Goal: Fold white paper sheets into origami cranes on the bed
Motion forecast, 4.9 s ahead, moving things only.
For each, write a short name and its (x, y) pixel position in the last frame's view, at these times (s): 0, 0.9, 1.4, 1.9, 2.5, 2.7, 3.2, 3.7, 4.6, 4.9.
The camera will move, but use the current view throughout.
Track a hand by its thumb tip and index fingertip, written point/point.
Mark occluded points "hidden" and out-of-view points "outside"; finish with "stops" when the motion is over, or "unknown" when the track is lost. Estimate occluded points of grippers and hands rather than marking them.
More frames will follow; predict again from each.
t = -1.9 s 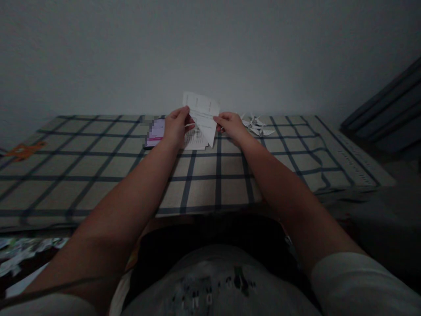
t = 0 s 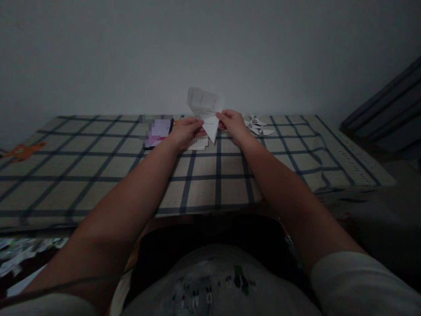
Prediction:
white printed paper sheet: (207, 110) (208, 107) (203, 101) (202, 100) (206, 100) (208, 97) (210, 95) stops
left hand: (205, 121)/(202, 125) (208, 129)/(205, 132) (204, 123)/(201, 126) (204, 124)/(203, 128) (207, 125)/(205, 130) (210, 127)/(206, 131) (211, 130)/(206, 133) (212, 131)/(204, 131) (204, 121)/(203, 125) (208, 125)/(204, 133)
right hand: (215, 113)/(218, 119) (216, 112)/(220, 120) (211, 117)/(213, 123) (210, 120)/(213, 125) (210, 119)/(215, 125) (210, 119)/(216, 123) (210, 117)/(215, 122) (213, 113)/(217, 120) (217, 104)/(221, 118) (218, 102)/(221, 118)

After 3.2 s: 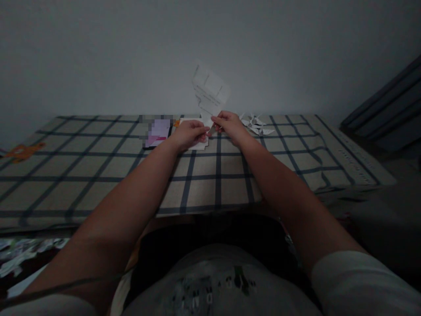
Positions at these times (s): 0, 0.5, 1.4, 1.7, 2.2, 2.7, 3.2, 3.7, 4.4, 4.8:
white printed paper sheet: (210, 95) (212, 94) (213, 96) (212, 96) (212, 99) (210, 97) (206, 103) stops
left hand: (211, 129)/(206, 133) (212, 131)/(204, 131) (204, 121)/(203, 125) (208, 125)/(204, 133) (208, 124)/(202, 131) (211, 126)/(210, 133) (210, 123)/(210, 130) stops
right hand: (210, 117)/(215, 122) (213, 112)/(217, 120) (217, 104)/(221, 118) (217, 102)/(221, 118) (219, 101)/(223, 117) (212, 113)/(215, 125) (210, 114)/(214, 126) (213, 111)/(216, 124) (208, 116)/(213, 126) (210, 116)/(214, 126)

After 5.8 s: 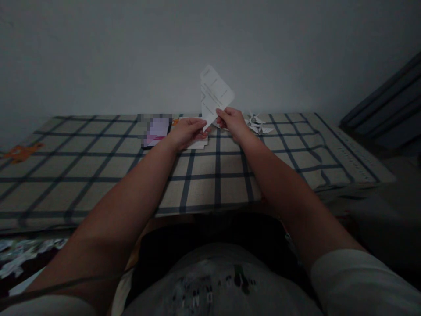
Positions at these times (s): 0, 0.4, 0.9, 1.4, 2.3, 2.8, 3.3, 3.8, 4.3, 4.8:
white printed paper sheet: (214, 95) (216, 93) (219, 90) (218, 91) (213, 93) (213, 95) (211, 96) (208, 97) (210, 97) (206, 103)
left hand: (207, 123)/(207, 126) (205, 121)/(207, 124) (206, 125)/(207, 123) (204, 126)/(205, 122) (203, 122)/(202, 125) (205, 121)/(202, 126) (204, 117)/(206, 118) (201, 120)/(201, 122) (203, 117)/(206, 115) (200, 119)/(199, 120)
right hand: (214, 107)/(219, 118) (215, 106)/(220, 117) (217, 102)/(221, 114) (218, 105)/(221, 116) (213, 107)/(219, 119) (212, 108)/(217, 120) (213, 110)/(218, 120) (211, 112)/(216, 122) (213, 112)/(216, 121) (210, 114)/(215, 123)

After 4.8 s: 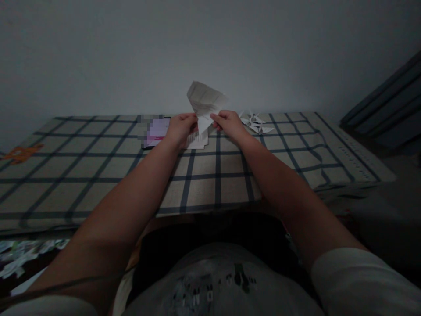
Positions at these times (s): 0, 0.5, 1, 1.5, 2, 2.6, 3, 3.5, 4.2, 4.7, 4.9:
white printed paper sheet: (206, 103) (208, 100) (205, 101) (204, 105) (203, 104) (205, 106) (205, 105) (202, 105) (205, 93) (209, 95) (206, 103)
left hand: (200, 119)/(199, 120) (201, 114)/(203, 112) (200, 115)/(199, 116) (198, 114)/(199, 115) (196, 113)/(196, 113) (199, 115)/(196, 120) (201, 114)/(198, 119) (197, 108)/(195, 115) (210, 126)/(204, 130) (214, 132)/(207, 131) (204, 114)/(201, 119)

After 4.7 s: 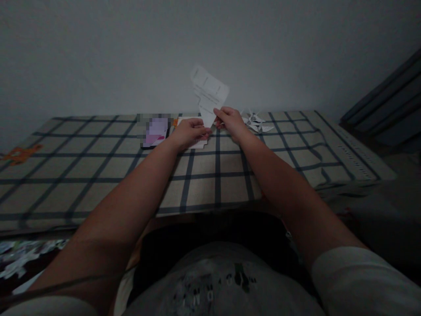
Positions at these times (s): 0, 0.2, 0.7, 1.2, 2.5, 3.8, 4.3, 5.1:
white printed paper sheet: (209, 94) (205, 102) (204, 105) (203, 108) (201, 104) (206, 102) (207, 109) (201, 106)
left hand: (213, 131)/(207, 130) (203, 113)/(201, 118) (200, 112)/(195, 117) (198, 111)/(194, 117) (181, 96)/(179, 108) (194, 105)/(188, 111) (207, 123)/(205, 115) (204, 118)/(199, 122)
right hand: (212, 107)/(217, 118) (209, 111)/(214, 120) stops

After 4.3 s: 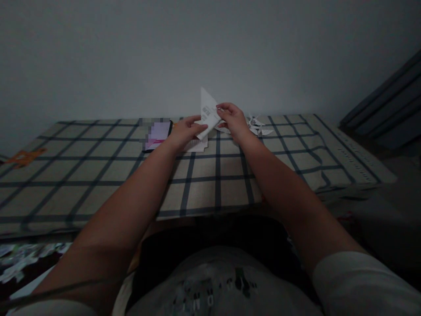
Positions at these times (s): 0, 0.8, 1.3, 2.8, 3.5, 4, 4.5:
white printed paper sheet: (208, 113) (201, 110) (202, 114) (188, 110) (189, 111) (197, 121) (197, 122)
left hand: (207, 127)/(205, 119) (204, 122)/(200, 126) (208, 123)/(204, 130) (205, 124)/(200, 127) (205, 122)/(201, 123) (210, 132)/(207, 128) (211, 132)/(208, 127)
right hand: (215, 106)/(216, 108) (208, 115)/(208, 118) (209, 117)/(211, 123) (204, 132)/(208, 137) (202, 134)/(208, 140) (207, 121)/(210, 127) (207, 121)/(210, 127)

